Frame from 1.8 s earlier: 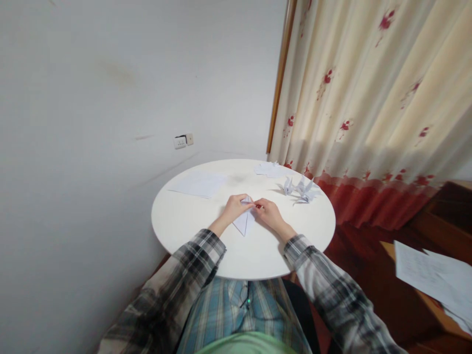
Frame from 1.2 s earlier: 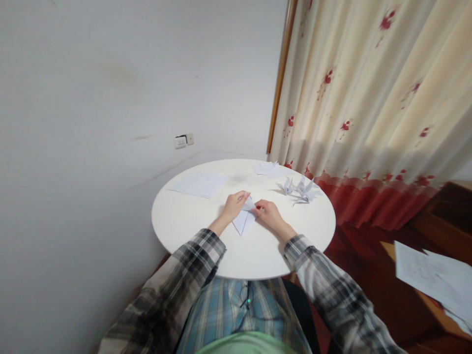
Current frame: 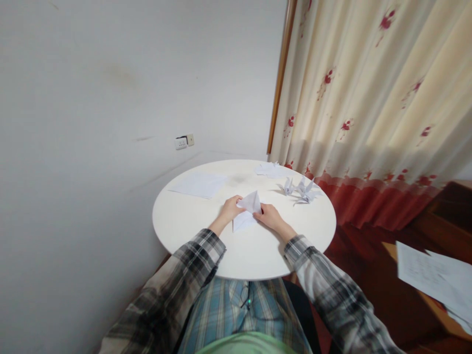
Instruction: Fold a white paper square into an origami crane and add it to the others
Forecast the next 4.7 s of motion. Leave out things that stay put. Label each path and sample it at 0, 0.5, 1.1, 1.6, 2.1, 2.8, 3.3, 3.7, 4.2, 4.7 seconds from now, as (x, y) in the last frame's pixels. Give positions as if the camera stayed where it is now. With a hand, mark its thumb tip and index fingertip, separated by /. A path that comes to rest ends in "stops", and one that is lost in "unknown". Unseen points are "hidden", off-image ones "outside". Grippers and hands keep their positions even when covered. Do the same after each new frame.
left hand: (245, 210)/(245, 202) (245, 208)/(245, 204) (245, 209)/(245, 205) (245, 210)/(247, 207) (247, 210)/(247, 207) (249, 210)/(246, 207) (249, 210)/(245, 208) (248, 209)/(246, 207) (248, 210)/(248, 207) (251, 212)/(254, 208)

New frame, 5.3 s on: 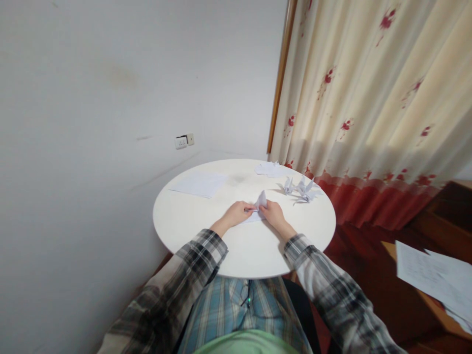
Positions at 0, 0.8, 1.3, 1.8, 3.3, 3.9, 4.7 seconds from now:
right hand: (261, 207)/(261, 207) (257, 209)/(260, 209) (259, 209)/(257, 209) (257, 211)/(259, 207) (270, 208)/(272, 201) (265, 207)/(267, 201) (263, 207)/(267, 202)

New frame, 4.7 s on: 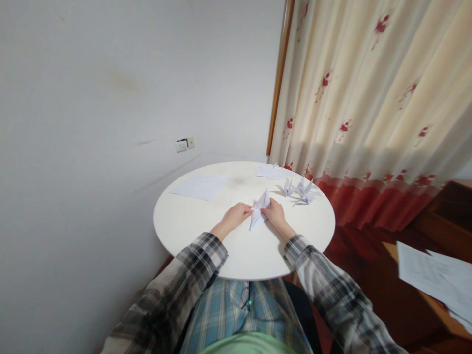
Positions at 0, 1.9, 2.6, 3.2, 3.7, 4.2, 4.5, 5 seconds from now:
left hand: (252, 214)/(254, 214) (249, 225)/(257, 229) (248, 231)/(258, 235) (248, 230)/(257, 236) (247, 230)/(257, 236) (247, 228)/(255, 230) (246, 229)/(262, 225) (244, 230)/(259, 229)

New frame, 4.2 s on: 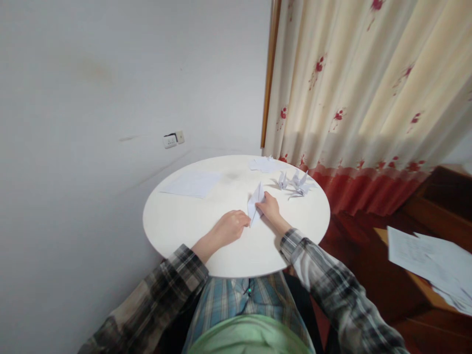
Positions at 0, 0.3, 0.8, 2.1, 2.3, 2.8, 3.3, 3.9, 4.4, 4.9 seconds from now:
partly folded white origami paper: (254, 204) (253, 203) (252, 202) (251, 212) (249, 215) (246, 217) (249, 214) stops
left hand: (241, 224)/(251, 227) (241, 225)/(257, 220) (238, 226)/(254, 225) (252, 207)/(250, 211) (251, 209)/(249, 214) (247, 209)/(245, 215) (248, 206)/(247, 213) (246, 212)/(244, 210) (247, 211)/(247, 211) (248, 208)/(248, 209)
right hand: (258, 204)/(261, 197) (258, 204)/(261, 197) (257, 204)/(259, 199) (252, 211)/(252, 204) (250, 213)/(250, 204) (246, 207)/(249, 206) (250, 201)/(255, 205) (248, 208)/(252, 207) (248, 214)/(251, 209) (247, 214)/(249, 208)

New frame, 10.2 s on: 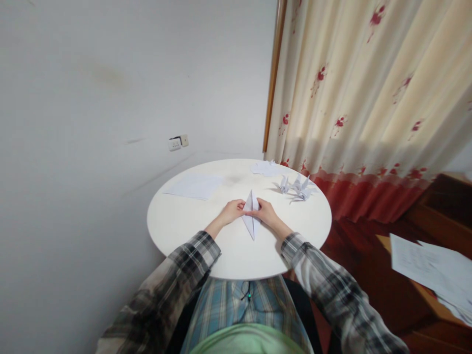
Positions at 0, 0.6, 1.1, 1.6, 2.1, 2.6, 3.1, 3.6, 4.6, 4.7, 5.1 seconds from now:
partly folded white origami paper: (251, 213) (247, 209) (245, 211) (247, 212) (247, 212) (248, 211) (249, 210) (250, 208) (251, 206) (252, 204) (253, 203)
right hand: (247, 211)/(252, 208) (254, 209)/(252, 206) stops

